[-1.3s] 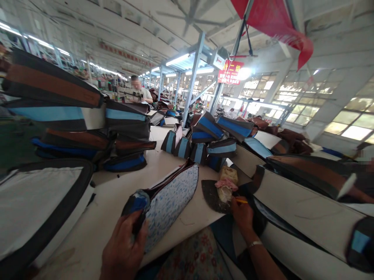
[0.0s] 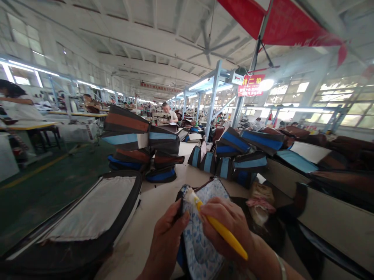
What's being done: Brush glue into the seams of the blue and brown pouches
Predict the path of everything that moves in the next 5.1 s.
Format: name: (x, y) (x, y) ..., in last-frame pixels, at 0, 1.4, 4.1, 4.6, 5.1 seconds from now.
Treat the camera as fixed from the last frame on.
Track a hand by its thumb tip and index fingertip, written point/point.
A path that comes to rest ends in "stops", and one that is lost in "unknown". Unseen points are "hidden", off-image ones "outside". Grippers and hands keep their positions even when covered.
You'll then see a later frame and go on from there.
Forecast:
yellow-handled glue brush: (215, 222) hidden (290, 240) (275, 209) (279, 218)
blue pouch with patterned panel: (202, 229) hidden (244, 124) stops
pouch with light blue panel: (91, 208) hidden (172, 199) (169, 209) (176, 205)

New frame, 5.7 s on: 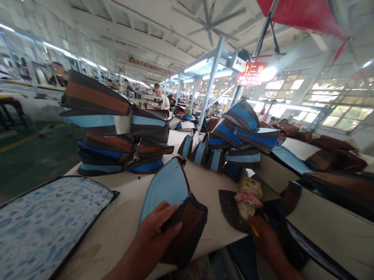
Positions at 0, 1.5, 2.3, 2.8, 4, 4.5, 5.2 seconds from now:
yellow-handled glue brush: (252, 227) (264, 234) (276, 251) (254, 230) (317, 252) (226, 226) (230, 244)
pouch with light blue panel: (172, 206) (174, 207) (176, 205) (179, 208) (188, 214) (183, 228) (183, 228)
left hand: (182, 222)/(189, 217) (196, 221)/(198, 211) (196, 230)/(203, 218) (205, 240)/(210, 226) (163, 234)/(172, 222) (124, 263)/(117, 246) (108, 250)/(127, 242)
right hand: (252, 226)/(246, 220) (244, 222)/(243, 218) (252, 232)/(249, 231) (238, 227)/(235, 228) (294, 243)/(293, 243) (230, 223)/(225, 222) (235, 239)/(230, 236)

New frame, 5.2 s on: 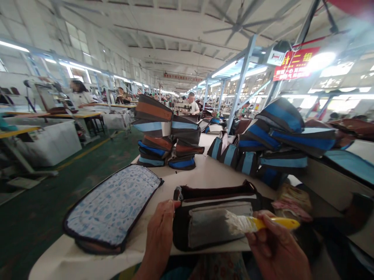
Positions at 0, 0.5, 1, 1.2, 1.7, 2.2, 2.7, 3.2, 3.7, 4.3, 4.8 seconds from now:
yellow-handled glue brush: (262, 223) (264, 228) (222, 215) (228, 202) (221, 212) (254, 236) (340, 246) (297, 203) (271, 208) (251, 190) (264, 187)
pouch with light blue panel: (215, 216) (216, 218) (218, 217) (217, 217) (222, 212) (217, 208) (211, 197) (209, 191) (208, 193) (210, 194) (208, 192)
left hand: (172, 204)/(180, 206) (174, 214)/(172, 226) (191, 211)/(194, 209) (195, 209)/(197, 209) (198, 204)/(199, 204) (188, 191)/(187, 188) (211, 203)/(200, 192) (230, 215)/(235, 211) (226, 219)/(231, 212) (228, 221)/(233, 215) (224, 213)/(227, 209)
right hand: (266, 219)/(262, 218) (264, 224)/(260, 222) (214, 210)/(212, 208) (218, 202)/(215, 198) (218, 214)/(212, 211) (247, 227)/(245, 223) (320, 231)/(323, 235) (273, 196)/(274, 196) (252, 204)/(251, 208) (238, 191)/(241, 197) (252, 181)/(254, 186)

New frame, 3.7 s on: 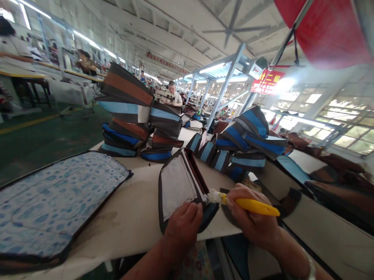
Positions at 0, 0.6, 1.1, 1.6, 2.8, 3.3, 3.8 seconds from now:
yellow-handled glue brush: (244, 204) (227, 187) (239, 184) (244, 189) (234, 207) (225, 201) (206, 172)
pouch with light blue panel: (183, 189) (186, 190) (184, 189) (185, 191) (165, 194) (165, 191) (175, 209)
left hand: (199, 215)/(204, 208) (201, 217)/(206, 210) (197, 209)/(201, 205) (200, 209)/(204, 208) (144, 212)/(136, 208) (160, 207)/(162, 201) (170, 205)/(174, 199)
right hand: (227, 201)/(226, 204) (215, 188)/(217, 194) (230, 178)/(230, 183) (230, 182)/(231, 189) (223, 200)/(223, 196) (216, 200)/(215, 203) (198, 168)/(199, 173)

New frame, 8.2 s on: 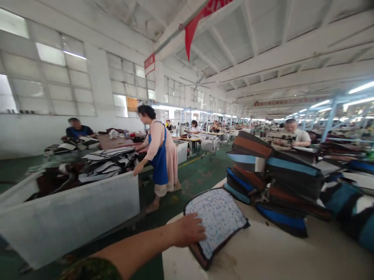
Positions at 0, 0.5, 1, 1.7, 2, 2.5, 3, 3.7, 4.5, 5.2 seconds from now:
brown pouch with patterned panel: (215, 222) (264, 246) outside outside outside outside outside outside outside outside

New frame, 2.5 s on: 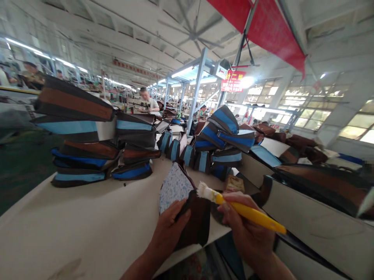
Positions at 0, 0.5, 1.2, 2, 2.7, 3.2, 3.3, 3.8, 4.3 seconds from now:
yellow-handled glue brush: (241, 209) (247, 214) (239, 226) (258, 248) (251, 229) (234, 231) (227, 233) (222, 221) (212, 201)
brown pouch with patterned panel: (183, 204) (185, 207) (186, 208) (185, 210) (185, 215) (166, 219) (166, 222) (170, 225) (172, 246)
left hand: (189, 211)/(193, 202) (192, 214)/(197, 207) (195, 218)/(199, 208) (201, 232)/(206, 218) (198, 237)/(204, 224) (131, 224)/(126, 223) (130, 236)/(128, 229) (156, 219)/(161, 212) (161, 226)/(166, 230)
right hand: (227, 205)/(225, 199) (232, 209)/(230, 203) (225, 221)/(223, 216) (240, 230)/(236, 231) (239, 223)/(236, 221) (228, 225)/(227, 223) (222, 229)/(221, 227) (211, 223)/(211, 219) (193, 198)/(192, 198)

